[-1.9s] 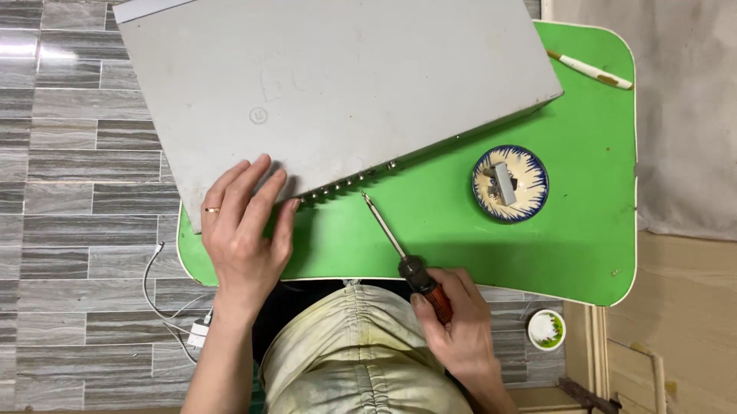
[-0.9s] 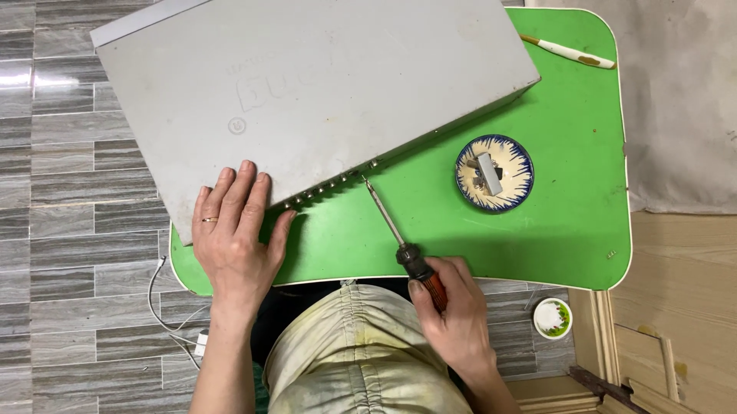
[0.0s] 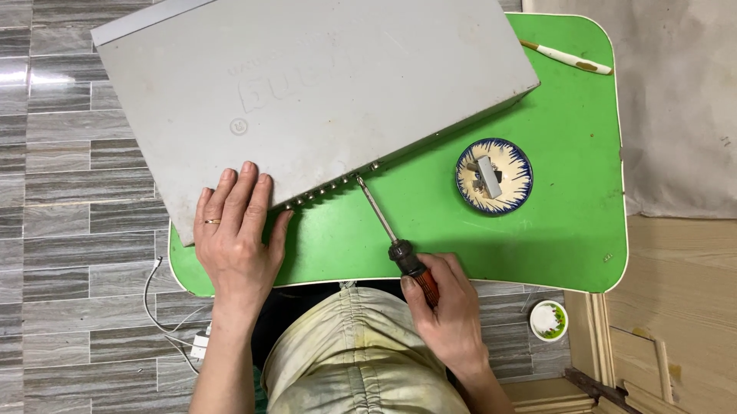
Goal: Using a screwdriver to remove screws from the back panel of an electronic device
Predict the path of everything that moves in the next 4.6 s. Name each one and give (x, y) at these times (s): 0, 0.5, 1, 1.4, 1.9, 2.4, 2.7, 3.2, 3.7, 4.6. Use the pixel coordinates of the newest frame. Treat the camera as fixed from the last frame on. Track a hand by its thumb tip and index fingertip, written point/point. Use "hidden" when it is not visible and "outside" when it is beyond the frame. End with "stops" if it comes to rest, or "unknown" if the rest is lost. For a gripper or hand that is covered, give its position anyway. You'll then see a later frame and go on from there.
screwdriver with orange and black handle: (400, 248) (403, 251) (409, 264) (421, 240) (418, 238) (411, 244) (412, 241) (411, 243) (410, 245) (401, 248)
left hand: (286, 205)/(266, 177) (370, 251)/(381, 234) (403, 256)/(409, 243) (371, 222)/(337, 174) (291, 209)/(309, 171) stops
right hand: (411, 280)/(418, 260) (415, 280)/(422, 263) (415, 305)/(442, 272) (446, 284)/(452, 254) (444, 279)/(448, 260) (416, 294)/(444, 262) (440, 281)/(433, 263) (410, 293)/(446, 254) (411, 290)/(434, 262) (428, 275)/(405, 288)

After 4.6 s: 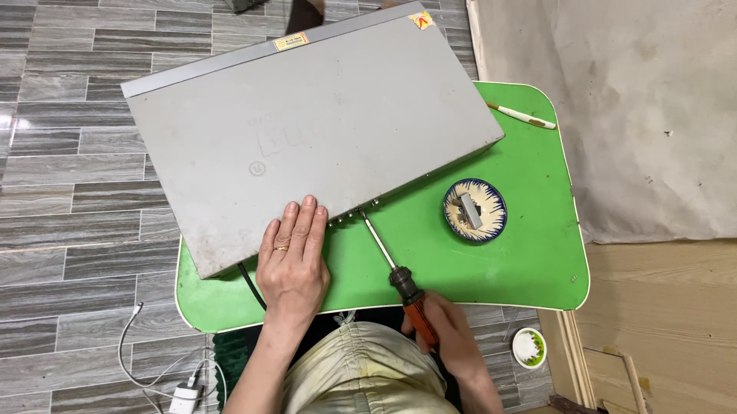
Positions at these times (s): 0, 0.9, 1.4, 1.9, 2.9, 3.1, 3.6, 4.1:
right hand: (426, 299)/(405, 313) (420, 307)/(418, 295) (417, 313)/(433, 288) (410, 314)/(425, 298) (445, 294)/(413, 303) (418, 316)/(433, 290) (448, 290)/(412, 305) (420, 314)/(421, 292)

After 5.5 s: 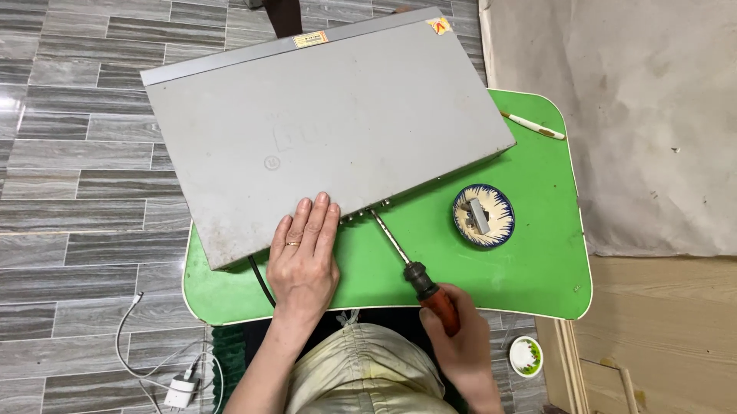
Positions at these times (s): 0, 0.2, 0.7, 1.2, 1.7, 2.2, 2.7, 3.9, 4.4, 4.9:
screwdriver with orange and black handle: (413, 271) (413, 275) (406, 279) (410, 276) (411, 276) (412, 273) (421, 269) (455, 273) (429, 275) (418, 280)
left hand: (312, 237)/(336, 205) (312, 241)/(335, 205) (313, 236)/(336, 205) (314, 238)/(336, 205) (315, 241)/(336, 206) (315, 240)/(335, 204) (313, 236)/(333, 205) (334, 228)/(336, 203) (356, 211)/(345, 198) (353, 207)/(350, 197)
right hand: (427, 313)/(434, 292) (446, 294)/(413, 306) (419, 314)/(423, 323) (417, 317)/(424, 300) (425, 317)/(428, 293) (431, 305)/(415, 303) (428, 308)/(444, 284) (455, 296)/(452, 294) (432, 305)/(430, 292) (417, 323)/(422, 293)

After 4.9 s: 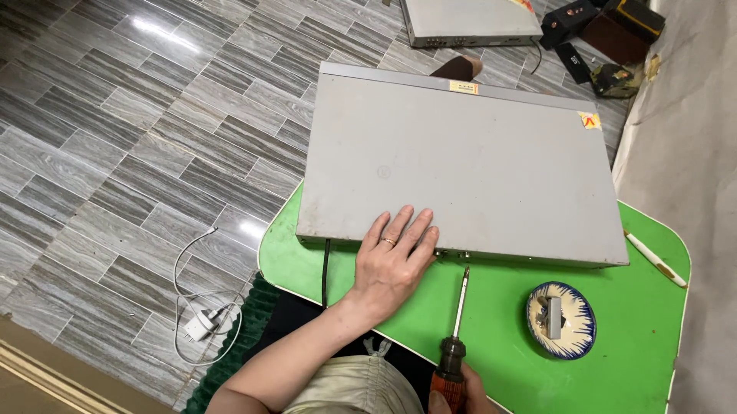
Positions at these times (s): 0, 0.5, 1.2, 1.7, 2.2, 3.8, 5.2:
screwdriver with orange and black handle: (453, 347) (449, 346) (431, 339) (430, 336) (431, 337) (461, 323) (446, 340)
left hand: (433, 243)/(435, 233) (433, 244)/(438, 231) (433, 246)/(436, 232) (432, 246)/(436, 231) (432, 246)/(437, 232) (416, 242)/(437, 231) (425, 251)/(439, 236)
right hand: (433, 389)/(450, 362) (431, 393)/(446, 362) (417, 387)/(428, 358) (416, 383)/(428, 354) (418, 384)/(429, 355) (465, 365)/(461, 347) (449, 379)/(448, 357)

